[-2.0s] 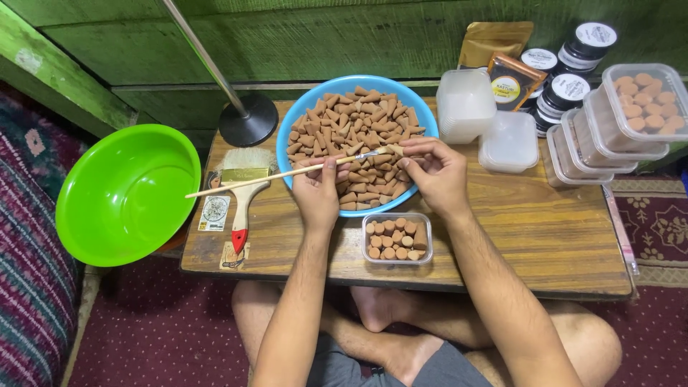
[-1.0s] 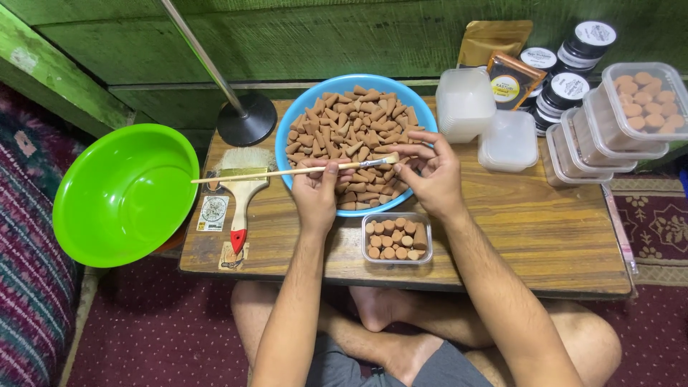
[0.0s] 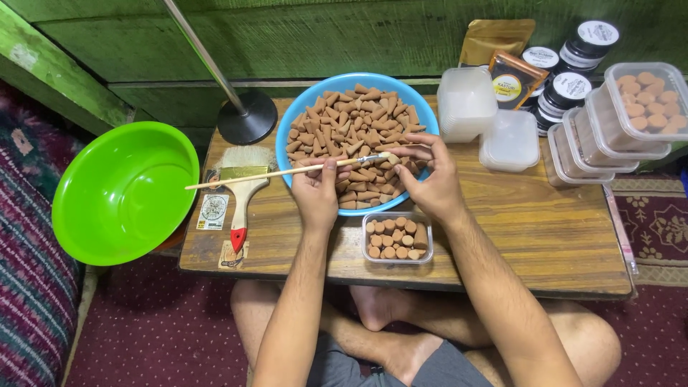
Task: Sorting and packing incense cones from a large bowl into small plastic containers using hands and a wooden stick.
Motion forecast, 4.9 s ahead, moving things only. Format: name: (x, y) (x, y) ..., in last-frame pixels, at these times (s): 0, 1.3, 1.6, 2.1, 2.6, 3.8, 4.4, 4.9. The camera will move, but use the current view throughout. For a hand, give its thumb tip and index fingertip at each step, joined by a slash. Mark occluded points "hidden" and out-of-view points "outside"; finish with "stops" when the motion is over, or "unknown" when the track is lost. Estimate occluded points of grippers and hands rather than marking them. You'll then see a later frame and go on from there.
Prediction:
thin long wooden paintbrush: (290, 171) (291, 225) (291, 224) (292, 224) (292, 224) (295, 227) (294, 227) (298, 235)
brown incense cone: (393, 159) (368, 233) hidden hidden hidden hidden hidden hidden
left hand: (328, 160)/(321, 161) (325, 206)/(318, 209) (326, 205)/(319, 208) (326, 205)/(319, 209) (327, 206)/(319, 209) (340, 207)/(333, 210) (338, 207)/(333, 210) (345, 210)/(337, 214)
right hand: (396, 168)/(405, 138) (384, 238)/(372, 246) (374, 240)/(364, 253) (370, 245)/(367, 248) (370, 248)/(370, 251) (375, 244)/(374, 247) (373, 244)/(373, 244) (387, 250)/(384, 243)

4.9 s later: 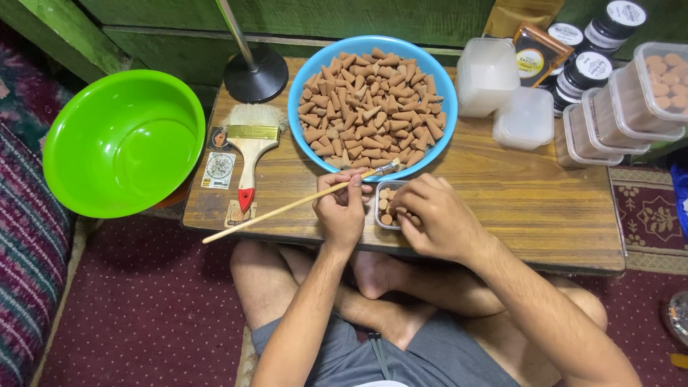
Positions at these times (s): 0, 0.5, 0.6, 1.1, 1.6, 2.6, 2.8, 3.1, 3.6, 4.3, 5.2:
thin long wooden paintbrush: (303, 200) (306, 155) (313, 141) stops
clear plastic container lid: (526, 114) (526, 114) (526, 114) (526, 114) (526, 114) (526, 114) (526, 114) (526, 114) (526, 114) (531, 107) (407, 191)
left hand: (357, 174)/(349, 179) (361, 148)/(351, 151) (362, 143)/(355, 147) (370, 185)/(360, 175) (376, 202)/(368, 190) (376, 204)/(371, 190) (375, 205)/(370, 191) (376, 197)/(369, 187) (444, 157)/(452, 158) (487, 144)/(495, 136) (376, 199)/(371, 182)
right hand: (398, 217)/(395, 210) (392, 233)/(390, 211) (392, 234)/(389, 210) (394, 231)/(391, 210) (395, 228)/(391, 210) (395, 229)/(390, 209) (395, 231)/(393, 200) (424, 203)/(423, 182) (499, 157)/(502, 152) (526, 135)/(527, 132) (444, 207)/(439, 204)

